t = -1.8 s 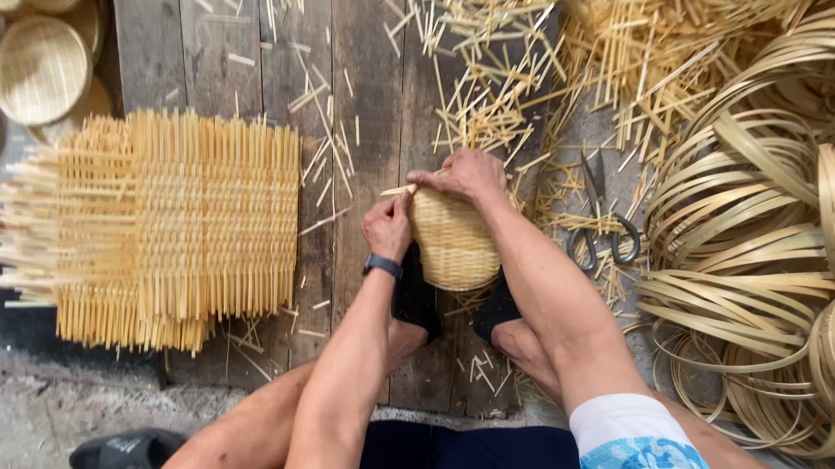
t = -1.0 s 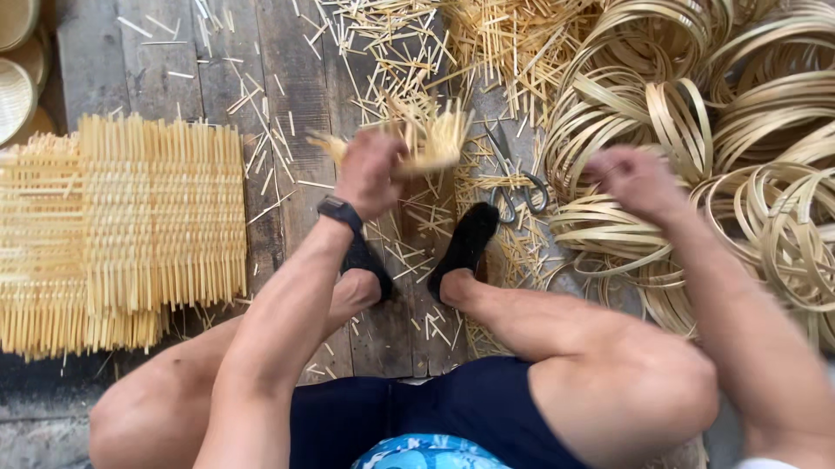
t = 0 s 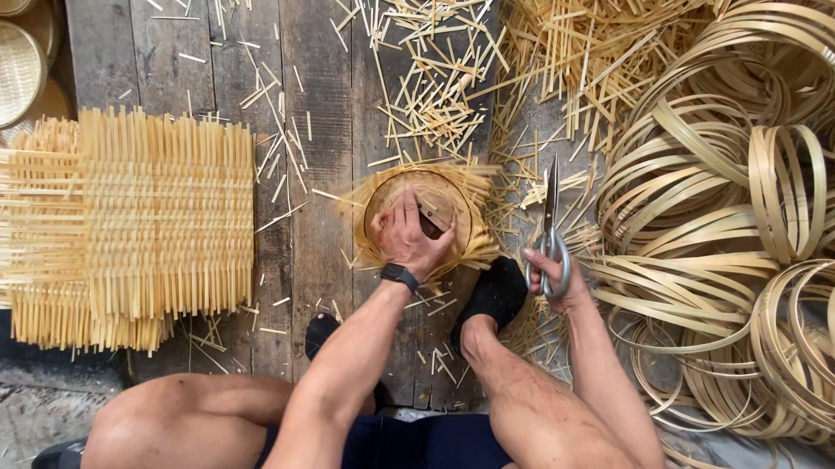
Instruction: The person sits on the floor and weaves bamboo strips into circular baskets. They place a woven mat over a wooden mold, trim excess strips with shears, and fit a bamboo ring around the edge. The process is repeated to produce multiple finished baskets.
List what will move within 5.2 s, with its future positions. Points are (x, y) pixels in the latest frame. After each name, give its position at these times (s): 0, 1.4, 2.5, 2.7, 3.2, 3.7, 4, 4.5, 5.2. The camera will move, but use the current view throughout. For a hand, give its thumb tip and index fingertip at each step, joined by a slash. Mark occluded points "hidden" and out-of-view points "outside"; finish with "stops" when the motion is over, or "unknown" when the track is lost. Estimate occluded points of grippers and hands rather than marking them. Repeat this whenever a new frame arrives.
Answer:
round woven bamboo basket: (420, 219) (436, 213) (428, 215) (424, 214) (429, 216) (429, 213) (429, 214) (429, 216) (432, 220)
large metal shears: (549, 238) (506, 203) (494, 194) (505, 195) (516, 196) (514, 194) (507, 192) (508, 195) (492, 197)
left hand: (456, 225)/(408, 180) (449, 236)/(420, 173) (444, 228)/(426, 181) (431, 236)/(411, 180) (426, 246)/(418, 184) (458, 227)/(386, 190) (452, 244)/(426, 195) (435, 255)/(436, 205) (452, 244)/(421, 186)
right hand: (527, 254)/(530, 257) (526, 208)/(536, 203) (502, 204)/(526, 189) (531, 199)/(538, 202) (523, 203)/(538, 198) (527, 203)/(537, 201) (526, 182)/(539, 197) (537, 188)/(542, 202) (524, 207)/(528, 192)

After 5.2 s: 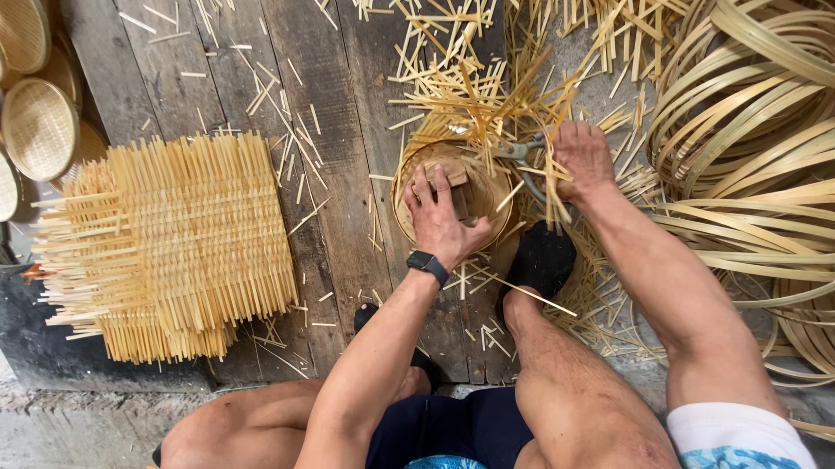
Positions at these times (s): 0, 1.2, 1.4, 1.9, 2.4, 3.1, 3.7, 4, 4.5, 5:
round woven bamboo basket: (453, 197) (462, 198) (459, 194) (463, 199) (467, 208) (444, 218) (440, 207) (434, 205) (398, 224) (369, 227)
round wooden mold with handle: (453, 195) (459, 199) (454, 201) (455, 208) (458, 216) (454, 214) (453, 193) (450, 191) (446, 199) (459, 216)
large metal shears: (524, 155) (517, 157) (535, 150) (600, 141) (589, 153) stops
left hand: (479, 219)/(434, 162) (443, 244)/(487, 197) (445, 234)/(491, 203) (448, 151)/(437, 139) (466, 155)/(462, 151) (406, 202)/(402, 200) (432, 229)/(437, 225) (433, 231)/(438, 229) (416, 233)/(408, 211) (387, 189)/(405, 203)
right hand: (565, 160)/(567, 142) (550, 171)/(573, 170) (558, 161)/(586, 167) (578, 175)/(632, 146) (506, 198)/(511, 198) (506, 214)/(518, 215) (509, 214)/(511, 211) (502, 218)/(504, 218) (491, 212)/(521, 179) (499, 210)/(482, 188)

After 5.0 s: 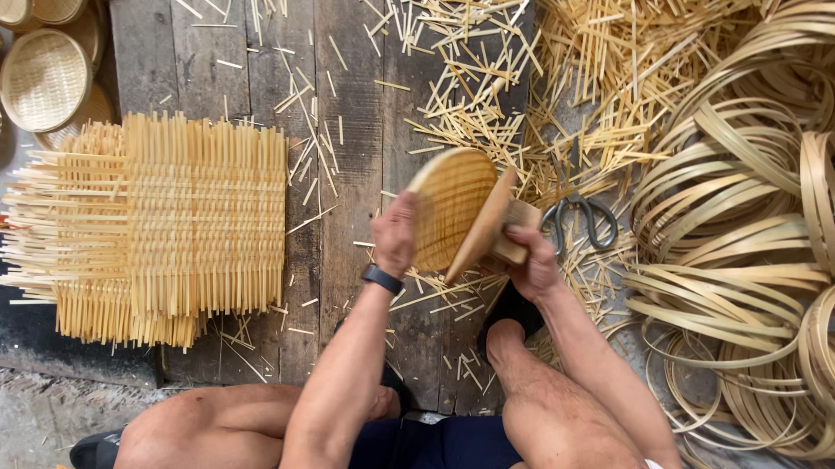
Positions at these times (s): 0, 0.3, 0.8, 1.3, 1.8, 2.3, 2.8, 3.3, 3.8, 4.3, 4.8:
round woven bamboo basket: (447, 208) (395, 217) outside outside outside outside outside outside outside outside hidden
round wooden mold with handle: (487, 227) (525, 221) (503, 232) (431, 213) (431, 214) (424, 213) hidden hidden hidden hidden hidden
woven bamboo mat: (206, 215) (206, 215) (206, 215) (206, 215) (203, 203) (303, 116) (445, 207) (447, 199) (443, 191) (452, 183) (452, 183)
thin bamboo ring: hidden hidden hidden hidden hidden hidden hidden hidden outside outside (524, 202)
left hand: (403, 196)/(413, 213) (356, 217)/(363, 222) (422, 169)/(427, 170) (353, 207)/(338, 191) (274, 227)/(224, 192) (317, 227)/(327, 195) (432, 271)/(446, 231) (442, 267)/(470, 218) (438, 263)/(468, 211) (498, 228)/(482, 161) (409, 214)/(444, 192)
right hand: (511, 231)/(493, 210) (566, 237)/(545, 217) (553, 242)/(533, 219) (490, 225)/(484, 224) (497, 232)/(490, 236) (555, 201)/(519, 197) (511, 223)/(509, 211) (587, 205)/(596, 196) outside outside (685, 153)/(643, 163)

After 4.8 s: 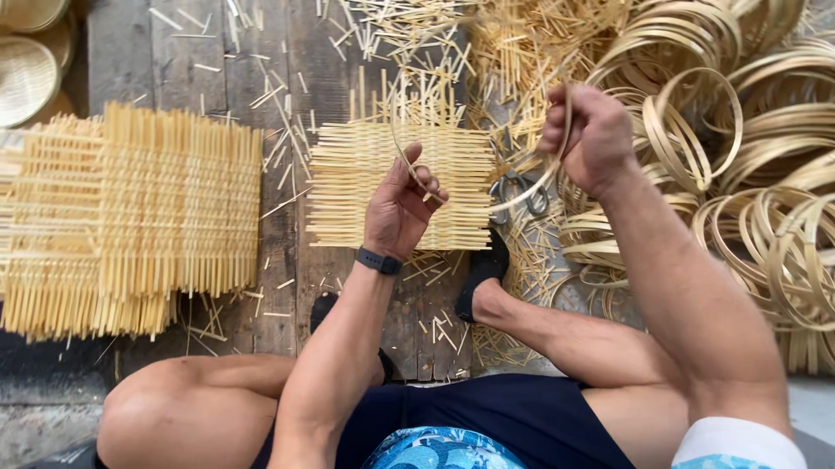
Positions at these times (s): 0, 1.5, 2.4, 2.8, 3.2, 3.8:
thin bamboo ring: (480, 137) (443, 189) (410, 171) (405, 186) (403, 179) (407, 185)
left hand: (391, 160)/(416, 146) (366, 134)/(374, 154) (338, 154)/(341, 155) (352, 187)/(349, 182) (352, 189)/(347, 184) (354, 194)/(346, 189)
right hand: (574, 83)/(552, 96) (524, 136)/(501, 154) (473, 170)/(477, 161) (458, 179)/(459, 167) (455, 167)/(457, 162) (456, 168)/(459, 161)

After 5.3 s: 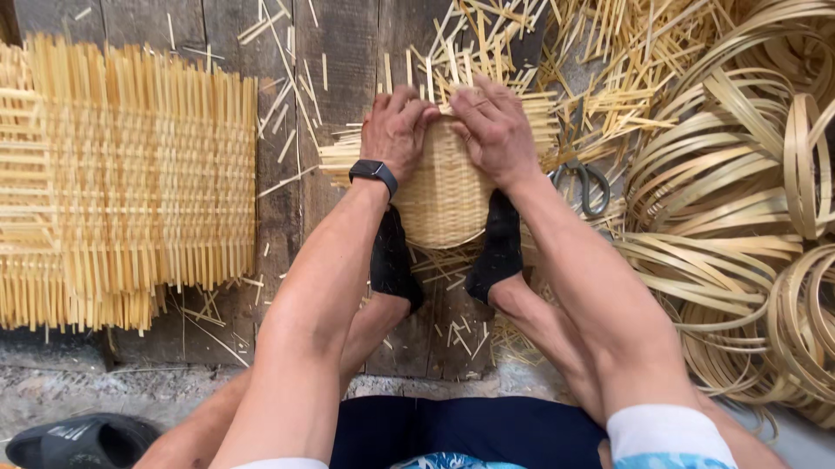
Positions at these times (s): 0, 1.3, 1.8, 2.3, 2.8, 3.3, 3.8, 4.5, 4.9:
round wooden mold with handle: hidden hidden hidden hidden (496, 113) (426, 219) (435, 199) (442, 196) (455, 218)
large metal shears: (578, 169) (578, 169) (578, 169) (578, 169) (578, 169) (541, 200) (584, 200) (508, 224) (519, 211)
woven bamboo mat: (441, 172) (439, 194) (430, 197) (445, 187) (461, 105) (419, 214) (421, 198) (429, 195) (440, 212)
thin bamboo ring: (442, 180) (439, 194) (430, 197) (445, 189) (431, 202) (418, 213) (420, 198) (428, 195) (440, 212)
left hand: (436, 111)/(428, 108) (380, 143)/(367, 136) (373, 158)/(370, 158) (403, 139)/(372, 115) (454, 175)/(467, 170) (422, 217)/(361, 199) (454, 225)/(404, 161) (456, 235)/(429, 165) (460, 247)/(456, 177)
right hand: (449, 128)/(454, 104) (388, 139)/(411, 127) (377, 143)/(413, 137) (573, 175)/(587, 168) outside (531, 223)/(561, 204) (568, 214)/(563, 215) (489, 240)/(502, 252) (519, 231)/(551, 213)

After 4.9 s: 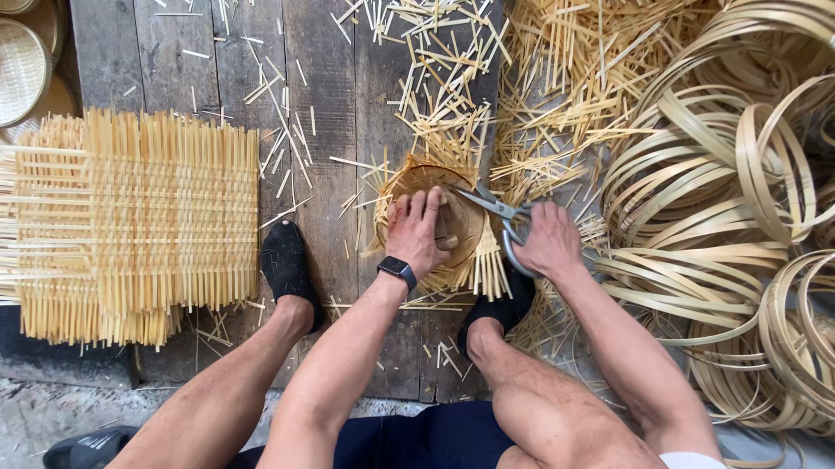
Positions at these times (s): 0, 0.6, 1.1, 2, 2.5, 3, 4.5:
large metal shears: (505, 216) (509, 205) (509, 197) (506, 196) (522, 200) (501, 185) (507, 183)
left hand: (447, 252)/(431, 186) (437, 254)/(445, 193) (422, 253)/(446, 203) (457, 237)/(427, 191) (453, 241)/(426, 187) (440, 251)/(420, 184) (465, 253)/(441, 190)
right hand: (506, 235)/(536, 216) (529, 211)/(537, 203) (526, 200)/(536, 201) (526, 200)/(535, 198) (527, 198)/(542, 194) (530, 193)/(539, 194) (522, 187)/(528, 186)

